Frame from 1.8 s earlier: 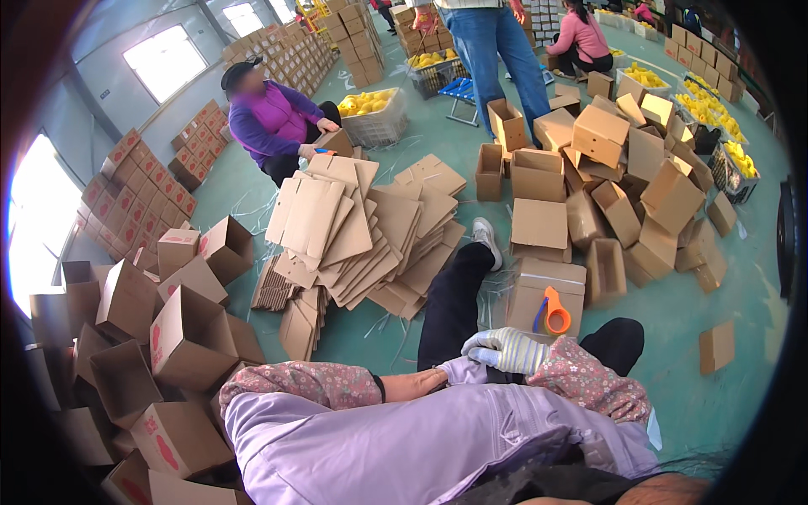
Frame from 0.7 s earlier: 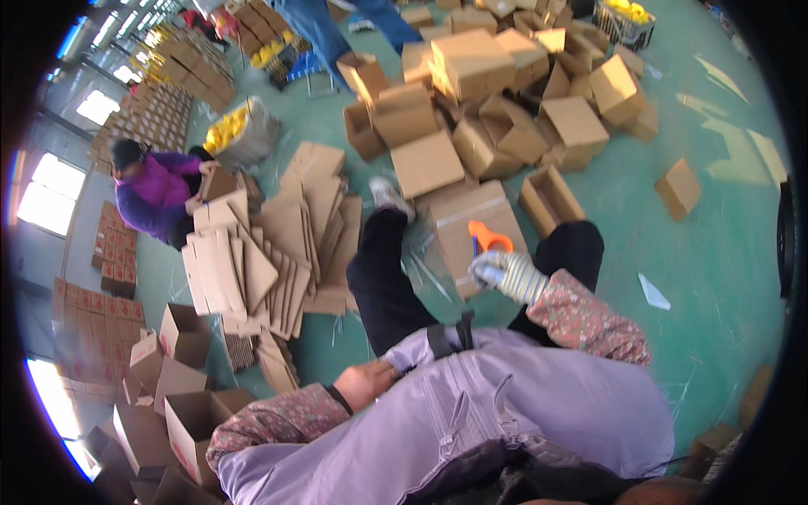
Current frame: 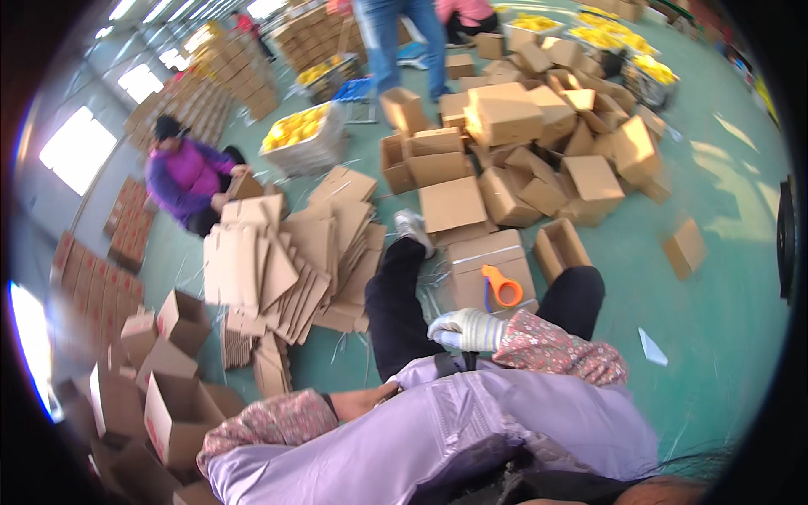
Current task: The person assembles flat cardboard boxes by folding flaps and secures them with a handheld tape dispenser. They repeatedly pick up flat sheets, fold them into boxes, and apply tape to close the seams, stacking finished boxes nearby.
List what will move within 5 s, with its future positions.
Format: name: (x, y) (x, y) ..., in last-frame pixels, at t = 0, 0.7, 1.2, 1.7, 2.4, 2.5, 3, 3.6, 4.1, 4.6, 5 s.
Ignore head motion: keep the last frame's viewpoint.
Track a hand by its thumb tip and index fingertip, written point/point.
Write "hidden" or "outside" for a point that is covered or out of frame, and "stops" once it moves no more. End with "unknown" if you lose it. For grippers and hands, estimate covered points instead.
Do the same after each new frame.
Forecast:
orange and blue tape dispenser: (501, 288) (501, 288) (501, 288) (501, 288) (501, 288) (497, 283) (494, 272) (485, 267) (496, 273) (492, 275) (499, 277)
left hand: (400, 396)/(406, 398) (413, 388)/(418, 375) (406, 389)/(406, 372) (404, 380)/(411, 365) (441, 330)/(447, 325) (451, 334)/(456, 331) (455, 310)/(457, 307) (461, 292)/(469, 275) (272, 289)/(266, 291) (261, 294)/(249, 311) (264, 278)/(243, 304)
right hand: (440, 338)/(435, 334) (448, 342)/(445, 339) (455, 338)/(451, 336) (482, 306)/(478, 308) (488, 288)/(513, 275) (482, 297)/(512, 277) (498, 276)/(495, 272) (513, 257)/(491, 255) (518, 258)/(505, 266) (507, 260)/(502, 267) (512, 266)/(508, 268)

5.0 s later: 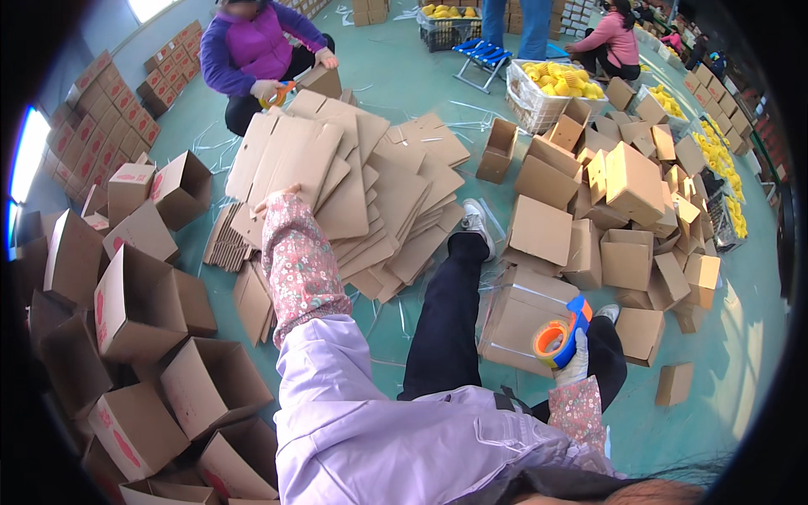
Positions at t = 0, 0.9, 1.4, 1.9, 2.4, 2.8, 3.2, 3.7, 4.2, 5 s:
orange and blue tape dispenser: (563, 335) (538, 332) (548, 335) (584, 316) (559, 338) (566, 341) (552, 363) (582, 341) (596, 335) (568, 347)
brown cardboard box: (285, 158) (316, 146) (334, 141) (544, 244) (548, 332) (556, 339) (555, 340) (559, 339) (545, 314) (547, 312)
left hand: (307, 195)/(265, 212) (330, 171)/(295, 155) (342, 187)/(340, 153) (509, 289)/(512, 271) (543, 334)/(538, 308) (554, 335)/(547, 315) (556, 336)/(551, 315) (550, 332)/(560, 301) (527, 262)/(534, 234) (548, 270)/(538, 254)
right hand: (580, 332)/(570, 328) (549, 328)/(543, 330) (558, 332)/(552, 332) (579, 315)/(598, 302) (551, 336)/(553, 328) (545, 342)/(555, 334) (548, 344)/(552, 345) (556, 343)/(562, 343) (560, 339)/(565, 338) (541, 345)/(544, 346)

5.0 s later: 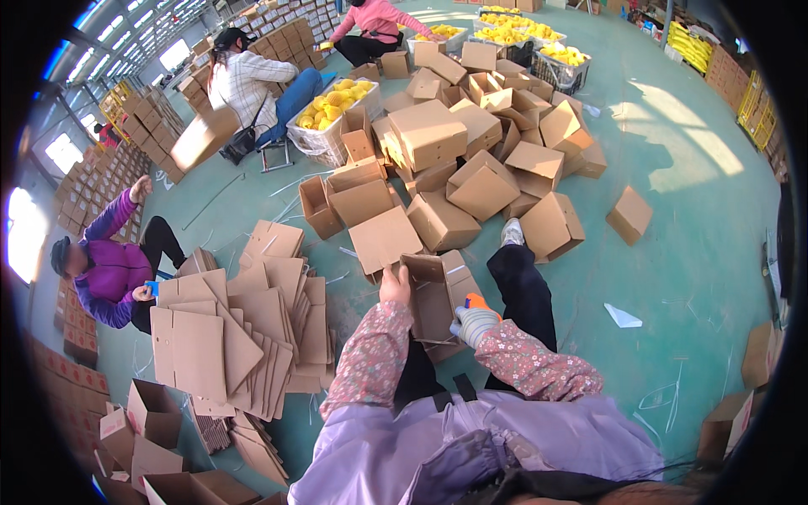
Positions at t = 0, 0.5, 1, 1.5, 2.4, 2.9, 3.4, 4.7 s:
orange and blue tape dispenser: (476, 307) (474, 305) (478, 301) (478, 298) (479, 304) (476, 303) (484, 307) (466, 265)
left hand: (406, 268)/(392, 263) (440, 334)/(435, 327) (444, 339)/(442, 334) (427, 281)/(427, 252) (433, 320)/(423, 278) (439, 286)/(425, 258) (421, 275)/(418, 256) (406, 271)/(396, 274)
right hand: (455, 324)/(462, 320) (451, 324)/(459, 319) (454, 317)/(461, 313) (458, 319)/(465, 313) (455, 319)/(462, 310) (443, 324)/(454, 309) (496, 299)/(500, 290) (480, 262)/(475, 264)

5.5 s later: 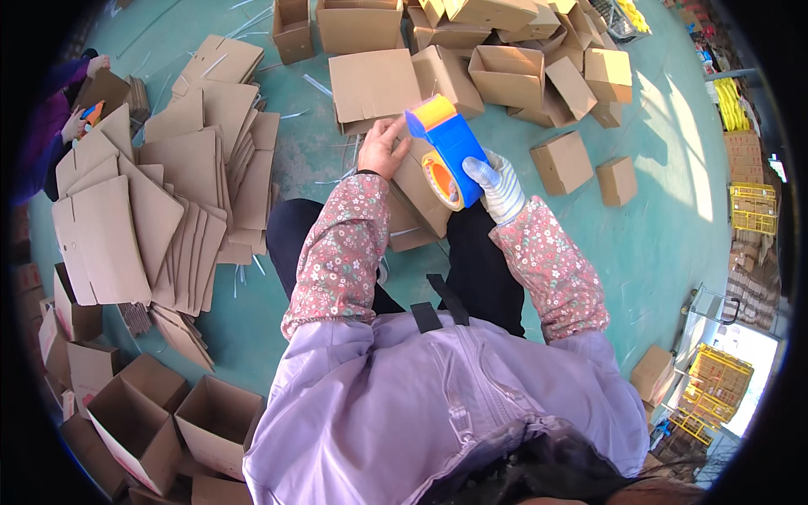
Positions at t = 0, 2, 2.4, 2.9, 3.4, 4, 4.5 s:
orange and blue tape dispenser: (447, 154) (433, 171) (432, 172) (452, 187) (451, 187) (457, 208) (465, 237)
brown cardboard box: (423, 187) (414, 187) (406, 183) (409, 188) (409, 188) (413, 189) (429, 189)
left hand: (409, 141)/(403, 126) (395, 136)/(391, 141) (390, 127)/(387, 132) (404, 139)/(401, 131) (405, 137)/(399, 125) (411, 155)/(422, 132) (409, 161)/(420, 133)
right hand: (467, 160)/(455, 157) (447, 179)/(457, 189) (447, 177)/(454, 186) (465, 179)/(466, 188) (445, 170)/(462, 176) (463, 203)/(473, 211) (478, 236)/(480, 244)

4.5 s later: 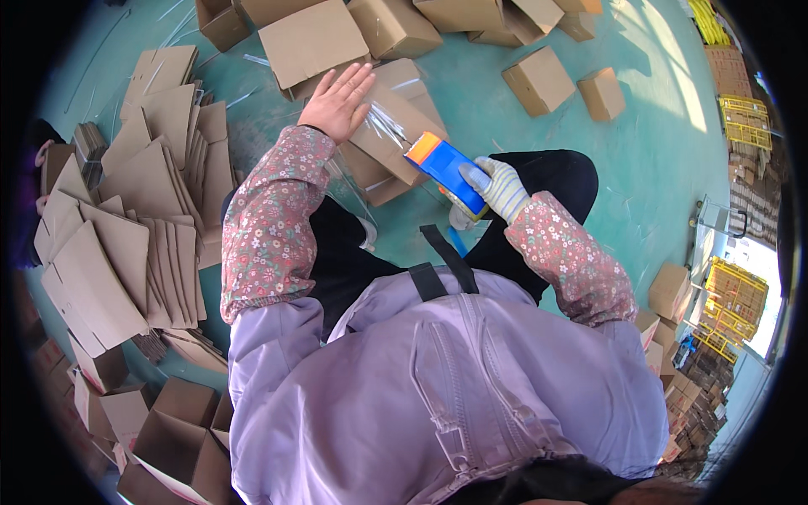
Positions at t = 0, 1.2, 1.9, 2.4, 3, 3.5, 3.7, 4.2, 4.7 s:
orange and blue tape dispenser: (448, 174) (481, 203) (468, 176) (459, 158) (423, 161) (457, 116) outside (413, 90) (379, 128)
brown cardboard box: (389, 129) (380, 128) (374, 115) (374, 119) (374, 127) (415, 31) hidden hidden hidden
left hand: (367, 106)/(372, 74) (409, 179)/(435, 159) (408, 167)/(417, 147) (418, 176)/(426, 159) (337, 98)/(319, 91) outside outside (423, 130)/(416, 113) (293, 175)/(284, 161)
right hand: (463, 171)/(468, 179) (483, 201)/(493, 197) (421, 189)/(425, 177) (476, 134)/(486, 141) (438, 148)/(441, 151) (488, 96)/(477, 102) (576, 11)/outside (437, 101)/(438, 82) (405, 137)/(385, 124)

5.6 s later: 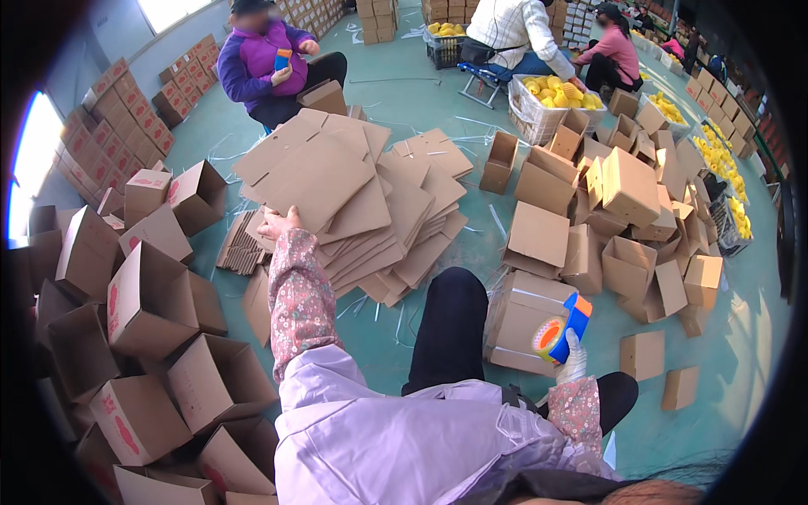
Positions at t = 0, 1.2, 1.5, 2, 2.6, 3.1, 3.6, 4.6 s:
orange and blue tape dispenser: (563, 330) (579, 335) (561, 327) (565, 323) (592, 307) (585, 304) stops
brown cardboard box: (303, 170) (550, 327) (547, 333) (548, 333) (552, 323) (549, 320) stops
left hand: (295, 210)/(271, 214) (544, 361)/(532, 347) (558, 318)/(540, 302) (551, 311)/(546, 279) (529, 324)/(542, 291) (518, 360)/(517, 350) (520, 359)/(521, 354) (542, 307)/(542, 302)
right hand: (572, 331)/(569, 326) (566, 335)/(572, 340) (546, 337)/(563, 342) (547, 343)/(568, 341) (571, 317)/(595, 317) (564, 313)/(584, 316) (562, 315)/(586, 318) (555, 310)/(575, 318)

